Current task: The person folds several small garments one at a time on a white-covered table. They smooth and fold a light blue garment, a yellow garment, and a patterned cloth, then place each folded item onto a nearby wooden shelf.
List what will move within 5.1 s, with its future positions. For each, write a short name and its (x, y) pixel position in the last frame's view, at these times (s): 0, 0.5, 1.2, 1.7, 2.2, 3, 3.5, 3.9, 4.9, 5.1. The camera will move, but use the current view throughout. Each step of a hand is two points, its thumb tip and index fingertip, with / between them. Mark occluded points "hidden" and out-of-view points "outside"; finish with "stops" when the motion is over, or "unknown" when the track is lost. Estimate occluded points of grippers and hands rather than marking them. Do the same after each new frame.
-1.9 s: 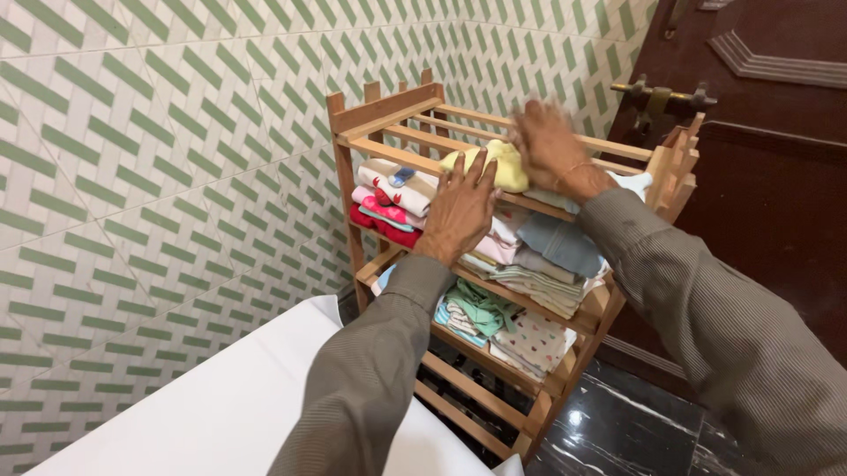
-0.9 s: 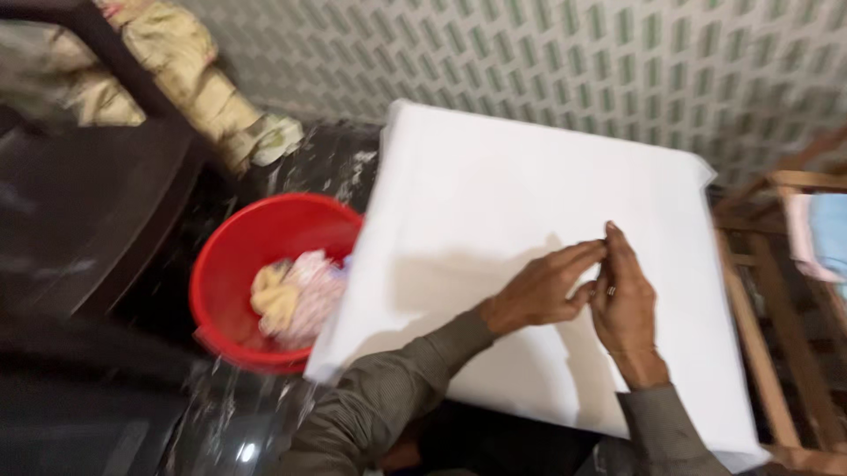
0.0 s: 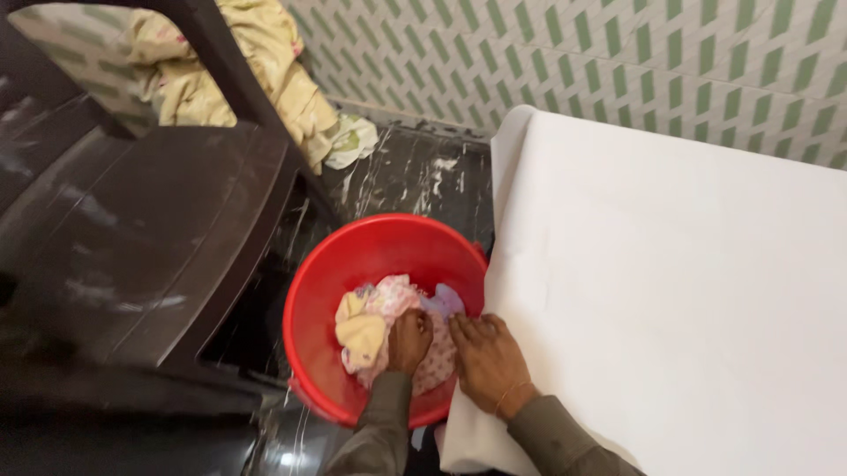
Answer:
cream floral cloth with pink trim: (429, 360) (424, 341) (419, 350) (571, 305) (817, 287) (694, 402) (676, 388) (688, 377) (673, 369) (685, 369)
left hand: (430, 320)/(426, 320) (412, 328)/(410, 322) (403, 307)/(396, 313) (520, 190)/(517, 200) (658, 189)/(651, 198) (611, 319)/(581, 307) (627, 268)/(615, 265) (632, 273)/(623, 259) (599, 259)/(608, 246) (607, 259)/(612, 229)
right hand: (460, 355)/(453, 320) (458, 356)/(449, 321) (460, 351)/(447, 312) (494, 342)/(497, 296) (772, 322)/(770, 294) (750, 386)/(735, 398) (711, 329)/(716, 323) (768, 324)/(774, 326) (767, 293)/(756, 283) (763, 301)/(771, 259)

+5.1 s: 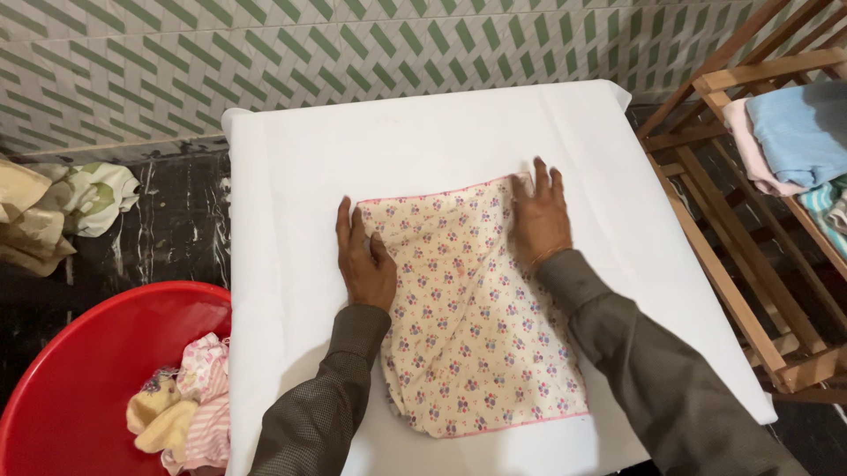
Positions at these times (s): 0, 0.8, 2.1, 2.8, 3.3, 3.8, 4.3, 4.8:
left hand: (370, 236)/(362, 203) (414, 244)/(386, 210) (417, 413)/(390, 398) (440, 436)/(410, 443) (395, 318)/(379, 301) (362, 296)/(364, 281) (356, 229)/(350, 234) (460, 374)/(430, 318)
right hand: (523, 211)/(514, 169) (463, 277)/(494, 217) (473, 347)/(503, 284) (502, 363)/(527, 294) (494, 370)/(517, 307) stops

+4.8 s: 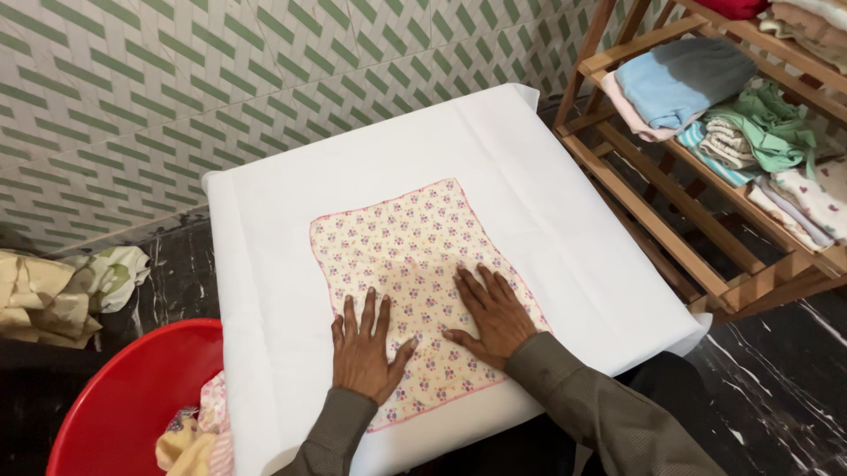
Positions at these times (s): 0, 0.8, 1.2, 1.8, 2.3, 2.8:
left hand: (416, 340)/(384, 298) (393, 283)/(375, 243) (398, 282)/(366, 243) (400, 281)/(363, 243) (397, 281)/(360, 241) (395, 324)/(380, 305)
right hand: (445, 332)/(459, 274) (409, 279)/(415, 234) (411, 239)/(416, 197) (411, 237)/(417, 189) (446, 322)/(443, 262) (527, 343)/(528, 308)

